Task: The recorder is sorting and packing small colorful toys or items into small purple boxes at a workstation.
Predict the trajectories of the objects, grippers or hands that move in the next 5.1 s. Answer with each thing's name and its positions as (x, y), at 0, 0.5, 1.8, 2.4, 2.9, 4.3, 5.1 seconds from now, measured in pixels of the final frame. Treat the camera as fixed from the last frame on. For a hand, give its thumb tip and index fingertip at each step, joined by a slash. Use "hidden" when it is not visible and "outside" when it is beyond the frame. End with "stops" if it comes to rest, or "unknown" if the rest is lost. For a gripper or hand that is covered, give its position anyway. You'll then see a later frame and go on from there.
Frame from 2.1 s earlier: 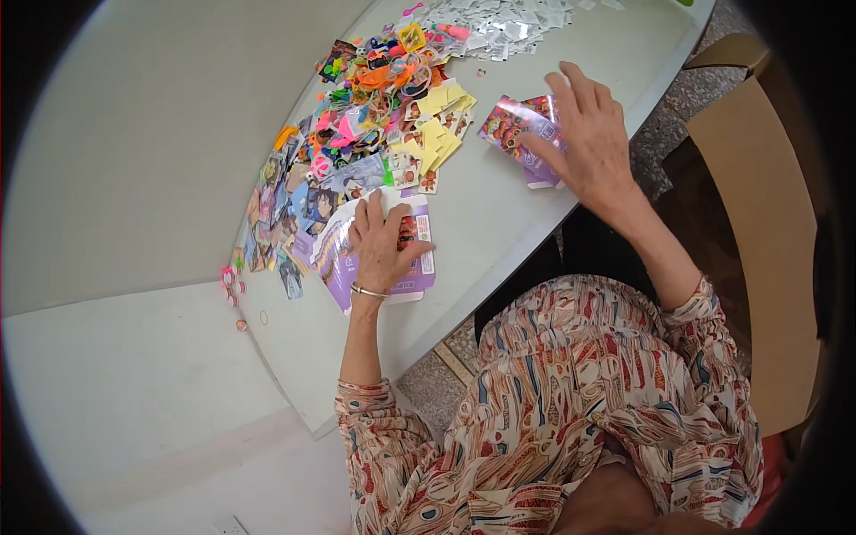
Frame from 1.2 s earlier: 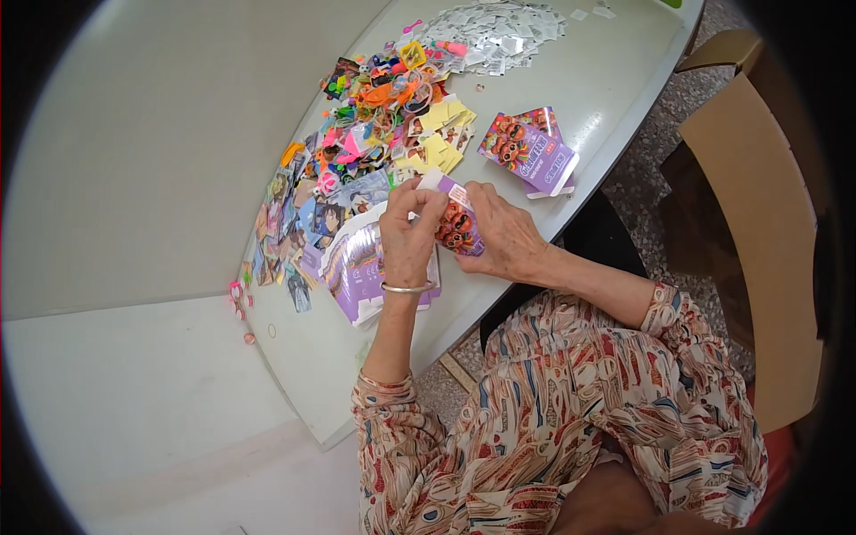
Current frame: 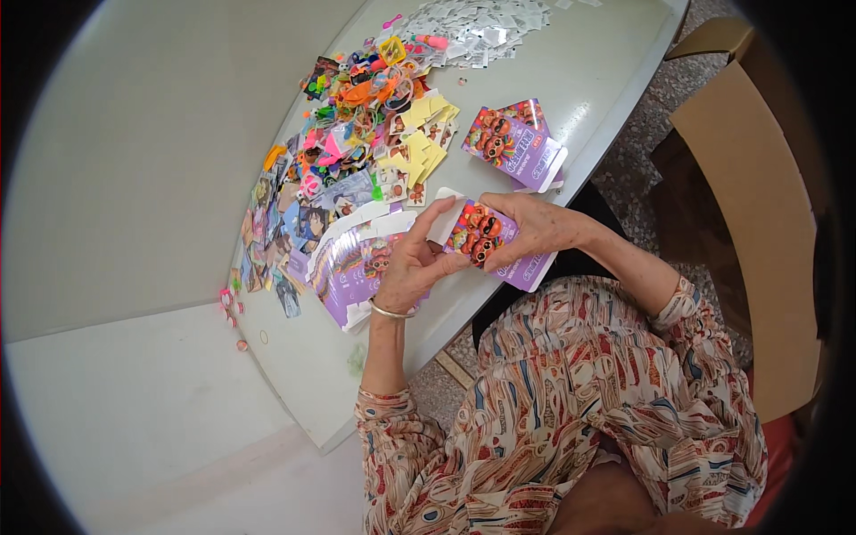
purple cartoon box: (494, 242) (498, 231) (499, 236) (488, 174) stops
purple cartoon box: (381, 257) (381, 257) (381, 257) (399, 258) (430, 235) (442, 235) (456, 227)
left hand: (469, 260)/(451, 202) (477, 240)/(455, 191) (441, 226)/(431, 199) (423, 258)/(403, 229) (425, 198)/(411, 201) (435, 234)/(415, 207) (447, 245)/(410, 209)
right hand: (489, 271)/(483, 230) (485, 259)/(484, 220) (485, 255)/(491, 217) (464, 258)/(464, 215) (433, 287)/(449, 191) (450, 248)/(451, 203) (458, 264)/(462, 200)

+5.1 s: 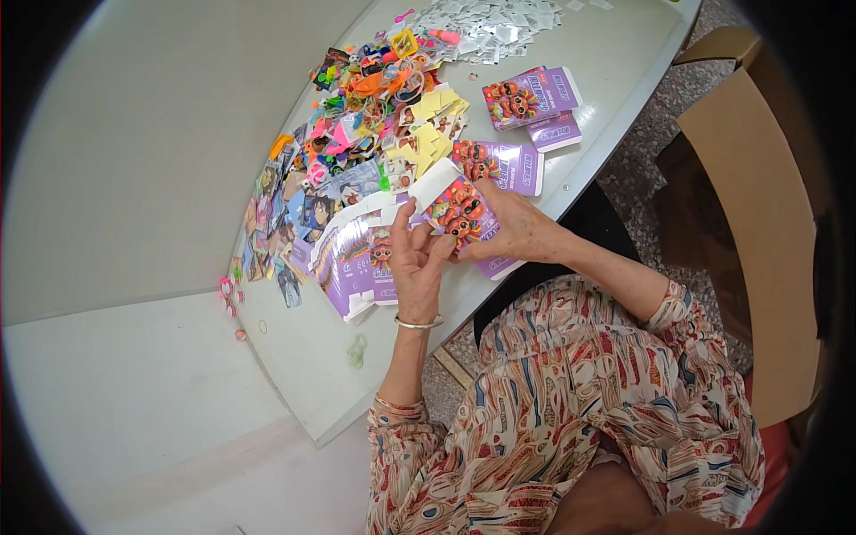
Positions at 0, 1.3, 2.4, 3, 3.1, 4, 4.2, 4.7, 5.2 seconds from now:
purple cartoon box: (464, 218) (506, 242) (507, 247) (511, 248) (510, 249) (510, 226) (526, 188) (499, 180) (481, 185)
small cartoon sticker: hidden hidden hidden hidden hidden (400, 174) (400, 174) (393, 176) (424, 188)
left hand: (452, 238)/(416, 200) (480, 257)/(463, 207) (452, 228)/(457, 212) (459, 246)/(461, 216) (458, 247)/(457, 217) (468, 217)/(478, 207) (434, 199)/(429, 191) (389, 185)/(380, 180) (421, 188)/(422, 183)
right hand: (463, 257)/(468, 194) (501, 271)/(471, 219) (497, 277)/(478, 228) (494, 266)/(481, 229) (493, 267)/(480, 231) (499, 251)/(495, 167) (516, 234)/(523, 149) (529, 222)/(515, 147) (516, 227)/(489, 152)

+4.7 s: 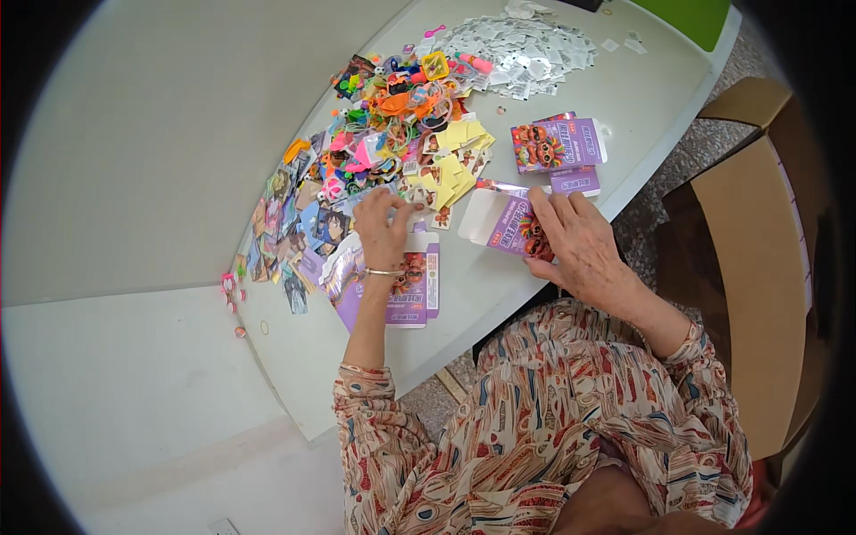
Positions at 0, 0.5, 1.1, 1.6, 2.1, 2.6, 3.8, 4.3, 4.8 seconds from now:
purple cartoon box: (520, 226) (505, 229) (509, 222) (504, 225) (513, 218) (508, 219) (554, 201) (547, 200) (549, 193)
small cartoon sticker: (413, 202) (452, 228) (467, 216) hidden hidden hidden hidden hidden hidden
small yellow-backed sticker: hidden (418, 184) (420, 186) (445, 201) hidden hidden hidden hidden hidden
small green toy: (405, 203) (405, 203) hidden hidden (407, 212) (423, 194) hidden hidden hidden
small silver packet: hidden hidden hidden hidden hidden hidden (496, 93) (475, 109) (476, 150)
left hand: (406, 206)/(397, 200) (442, 220)/(444, 215) (418, 192)/(405, 188) (449, 218)/(447, 209) (411, 214)/(402, 205) (410, 205)/(406, 199) (495, 89)/(487, 89) (476, 95)/(476, 101) (473, 137)/(472, 139)
right hand: (539, 260)/(536, 191) (526, 263)/(511, 193) (528, 260)/(523, 192) (521, 263)/(514, 193) (527, 257)/(529, 186) (520, 257)/(526, 189) (555, 248)/(579, 174) (551, 248)/(575, 174) (555, 240)/(578, 167)

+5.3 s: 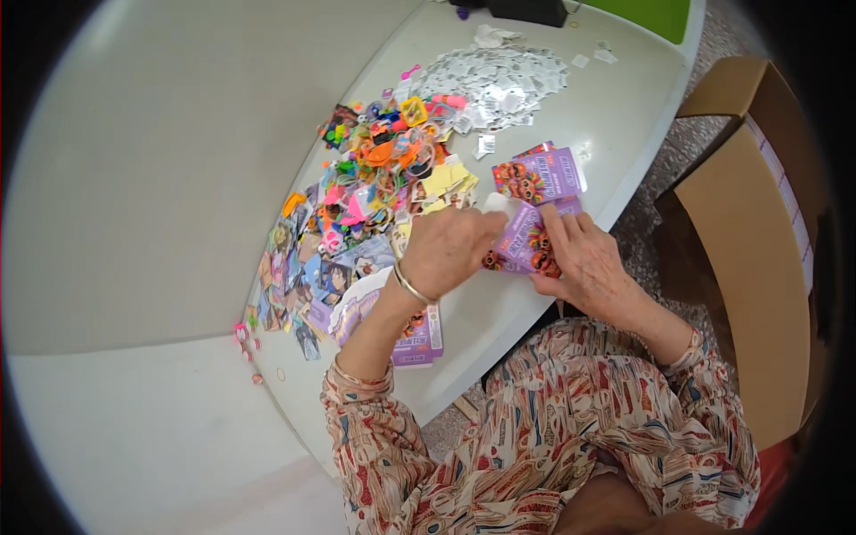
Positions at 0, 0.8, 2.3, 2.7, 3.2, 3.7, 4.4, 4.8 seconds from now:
purple cartoon box: (524, 241) (515, 238) (510, 254) (503, 257) (481, 269) (495, 263) (520, 271) (518, 275)
pink plastic toy: (353, 210) (357, 199) (401, 239) stops
picture card with filmstrip back: hidden hidden hidden hidden (313, 278) (436, 311) (483, 318) (484, 326)
left hand: (487, 233)/(491, 229) (366, 203)/(354, 193) (372, 228)/(364, 215) (333, 269)/(325, 268) (323, 283)/(314, 287) (411, 335)/(393, 338) (448, 368)/(452, 359) (447, 381)/(457, 353)
right hand: (542, 280)/(546, 206) (525, 279)/(538, 202) (521, 286)/(524, 220) (517, 288)/(516, 224) (496, 296)/(495, 232) (504, 291)/(509, 229) (505, 304)/(516, 236) (510, 298)/(525, 239)

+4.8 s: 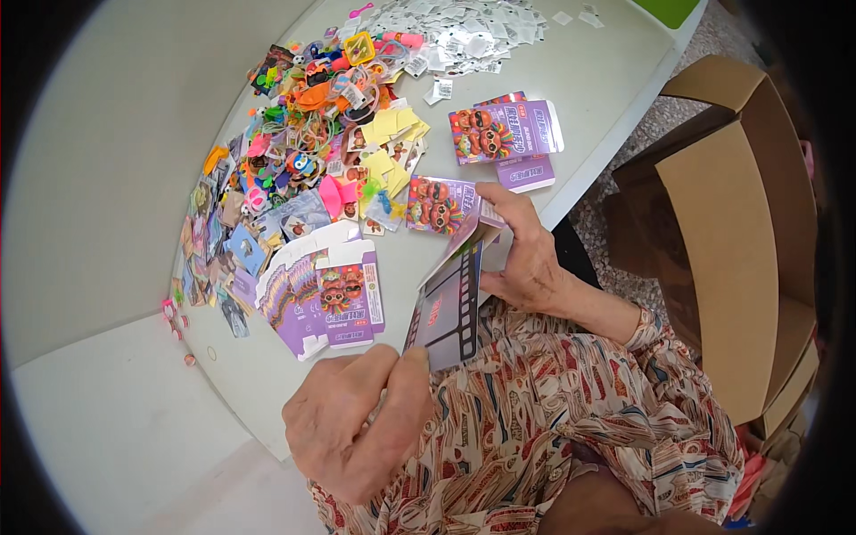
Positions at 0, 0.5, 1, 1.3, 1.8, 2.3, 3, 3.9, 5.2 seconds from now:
purple cartoon box: (477, 241) (471, 267) (470, 231) (470, 226) (469, 225) (473, 224) (477, 224) (476, 221) (474, 247)
translucent green toy: (370, 190) (370, 190) (370, 190) (370, 190) (394, 197) (397, 204) (402, 203) hidden hidden
picture card with filmstrip back: (447, 310) (462, 272) (449, 218) (449, 212) (448, 208) (453, 206) (457, 206) (456, 202) hidden
left hand: (400, 378)/(417, 351) (436, 329)/(443, 298) (366, 213)/(354, 196) (370, 190)/(358, 180) (385, 201)/(375, 194) (384, 199)/(382, 192) (387, 200)/(385, 185) (413, 218)/(419, 203) (439, 236)/(451, 221)
right hand: (465, 267)/(491, 199) (466, 287)/(487, 225) (478, 270)/(494, 196) (484, 266)/(497, 191) (485, 262)/(494, 194) (488, 262)/(500, 189) (489, 262)/(504, 191) (486, 257)/(507, 182) (469, 282)/(476, 206)

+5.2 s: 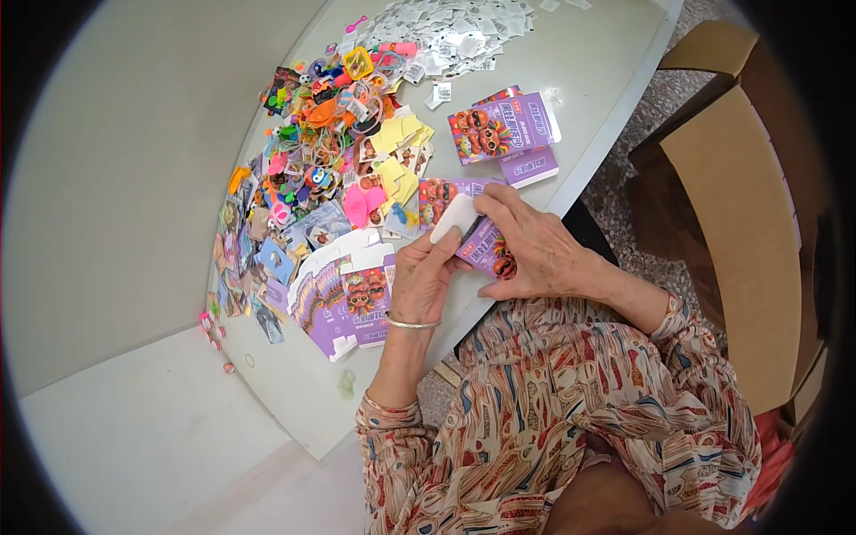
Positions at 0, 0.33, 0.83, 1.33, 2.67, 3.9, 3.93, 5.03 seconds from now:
purple cartoon box: (455, 195) (455, 195) (455, 195) (455, 195) (483, 203) (516, 222) (516, 222) (506, 255)
purple cartoon box: (486, 243) (489, 247) (492, 249) (493, 250) (585, 77) (571, 78) stops
left hand: (452, 235)/(463, 219) (462, 240)/(456, 212) (470, 243)/(468, 221) (466, 250)/(468, 230) (513, 224)/(465, 170) (425, 229)/(388, 207) (421, 229)/(386, 209) (470, 270)/(477, 254)
right hand: (485, 277)/(483, 204) (495, 276)/(479, 201) (496, 279)/(489, 201) (496, 281)/(489, 199) (559, 76)/(601, 40) (521, 258)/(528, 178) (522, 258)/(528, 179) (515, 285)/(506, 221)

